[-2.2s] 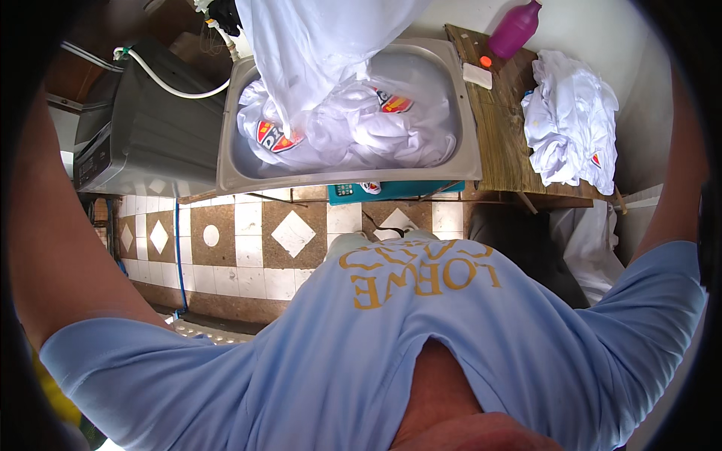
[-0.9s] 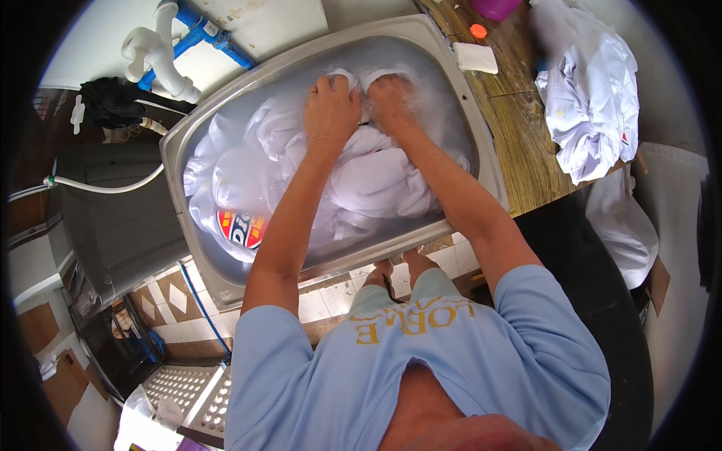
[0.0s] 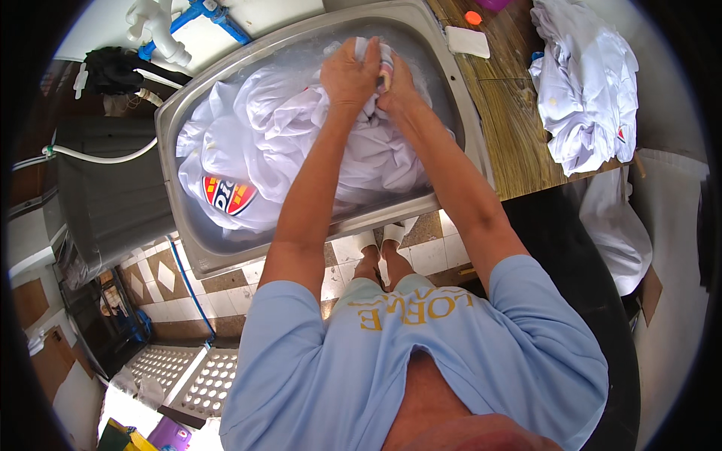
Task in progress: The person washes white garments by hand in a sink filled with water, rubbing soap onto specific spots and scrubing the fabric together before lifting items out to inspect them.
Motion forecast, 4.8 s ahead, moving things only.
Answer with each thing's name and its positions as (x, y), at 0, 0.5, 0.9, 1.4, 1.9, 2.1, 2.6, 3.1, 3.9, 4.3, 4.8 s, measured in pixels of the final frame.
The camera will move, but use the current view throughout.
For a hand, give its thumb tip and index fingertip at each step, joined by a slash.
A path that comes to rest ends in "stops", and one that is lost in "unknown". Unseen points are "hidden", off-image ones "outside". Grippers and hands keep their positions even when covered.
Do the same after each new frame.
white shirt with red logo: (367, 124) (359, 131) (355, 121) (365, 127) (365, 141) (364, 141) (372, 31) (409, 5) (334, 46) (369, 23) (366, 65)
left hand: (380, 44)/(364, 54) (357, 82)/(337, 67) (359, 57)/(337, 51) (367, 53)/(341, 60) (356, 76)/(336, 67) (353, 75)/(336, 67) (376, 27)/outside (377, 28)/(364, 9) (345, 101)/(298, 40) (349, 20)/(321, 0) (364, 117)/(324, 68)
right hand: (400, 43)/(376, 50) (370, 76)/(377, 69) (368, 47)/(366, 55) (397, 48)/(389, 56) (377, 90)/(382, 79) (379, 90)/(385, 83) outside unknown

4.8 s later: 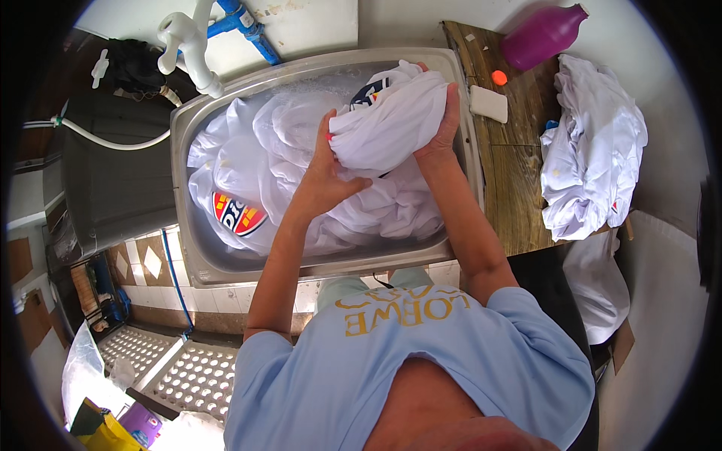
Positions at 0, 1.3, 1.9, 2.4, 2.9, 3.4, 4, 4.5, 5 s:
white shirt with red logo: (387, 118) (382, 135) (506, 272) (407, 267) (375, 194) hidden hidden hidden hidden
white shirt with red logo: (361, 197) (361, 197) (361, 197) (361, 197) (361, 197) (361, 197) (361, 197) (313, 177) (308, 174)
left hand: (377, 173)/(345, 112) (425, 178)/(423, 177) (526, 285)/(531, 278) (410, 252)/(407, 244) (393, 181)/(379, 170) (412, 277)/(413, 262) (298, 225)/(302, 218) (245, 141)/(247, 133) (261, 118)/(262, 125)
right hand: (456, 84)/(417, 67) (365, 128)/(370, 125) (574, 218)/(541, 209) (429, 269)/(425, 259) (409, 278)/(408, 275) (485, 275)/(489, 263) (361, 139)/(359, 131) (295, 139)/(306, 134) (313, 105)/(314, 112)

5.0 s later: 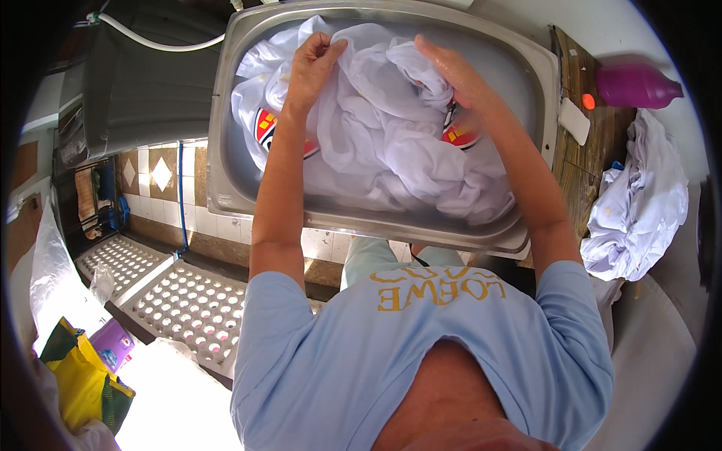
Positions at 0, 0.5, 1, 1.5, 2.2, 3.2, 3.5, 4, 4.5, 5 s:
white shirt with red logo: (389, 118) (395, 116) (394, 122) (398, 119) (402, 117) (411, 124) (401, 123) (422, 129) stops
small pale sticker tag: hidden hidden hidden (419, 47) (419, 47) (430, 51) (450, 47) (578, 54) (584, 67) (582, 64)
left hand: (343, 44)/(340, 52) (340, 26)/(342, 30) (339, 33)/(337, 34) (337, 32)/(337, 33) (338, 38)/(338, 39) (420, 53)/(421, 42) (375, 24)/(376, 19) (390, 57)/(392, 54) (412, 44)/(415, 40) (396, 60)/(399, 55)
right hand: (410, 50)/(403, 58) (461, 44)/(446, 41) (387, 88)/(394, 77) (463, 41)/(447, 41) (477, 48)/(466, 54) (444, 59)/(443, 46) (455, 52)/(453, 48) (585, 60)/(585, 53) (593, 60)/(590, 50) (600, 61)/(597, 55)

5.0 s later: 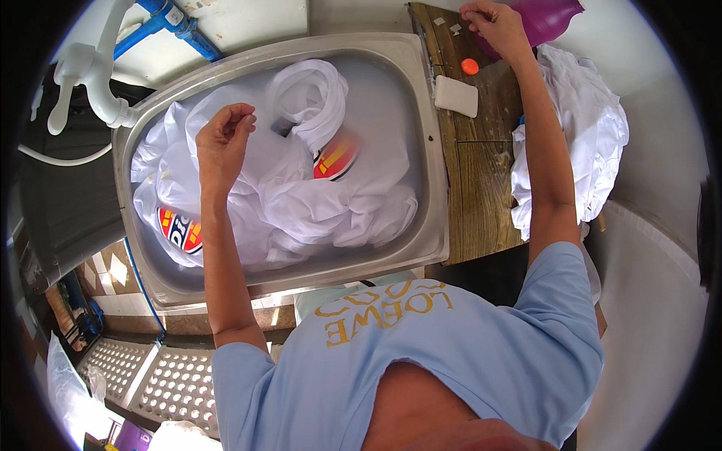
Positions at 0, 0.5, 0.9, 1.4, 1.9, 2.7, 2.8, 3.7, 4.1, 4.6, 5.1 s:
white shirt with red logo: (305, 169) (305, 169) (286, 158) (291, 165) (294, 176) (285, 181) (285, 182) (286, 183) (280, 183) (286, 170) (278, 165)
left hand: (249, 118)/(251, 111) (339, 167)/(340, 157) (350, 175)/(355, 153) (369, 196)/(377, 182) (255, 182)/(259, 173) (281, 197)/(277, 189) (284, 196)/(278, 189) (180, 280)/(177, 280) (254, 334)/(226, 328) (207, 338)/(209, 333) (311, 161)/(315, 136)
right hand: (475, 17)/(470, 12) (351, 53)/(346, 43) (344, 67)/(341, 56) (344, 72)/(345, 59) (340, 71)/(343, 58) (300, 179)/(296, 178) (300, 177)/(297, 177) (299, 175)/(295, 178) (301, 172)/(294, 161) (350, 79)/(339, 61) (356, 167)/(344, 139)

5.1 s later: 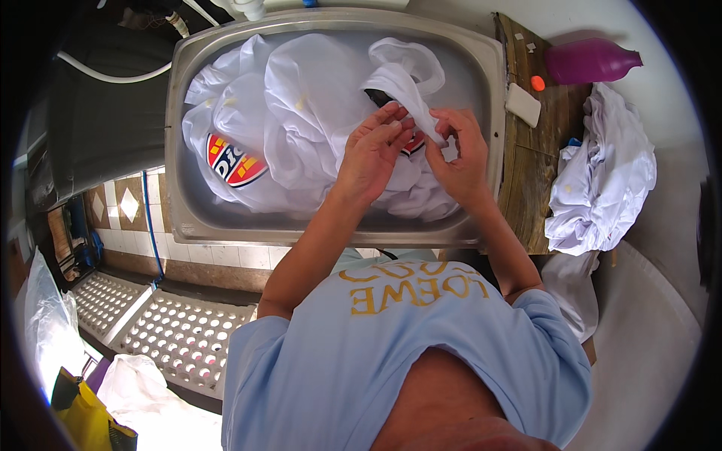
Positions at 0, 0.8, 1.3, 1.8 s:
white shirt with red logo: (361, 118) (378, 121) (384, 120) (387, 118)
left hand: (394, 123)/(399, 103) (417, 140)/(403, 95) (410, 135)/(381, 86) (390, 123)/(360, 78)
right hand: (433, 140)/(434, 111) (419, 92)/(410, 95) (441, 100)/(423, 68) (475, 89)/(444, 49)

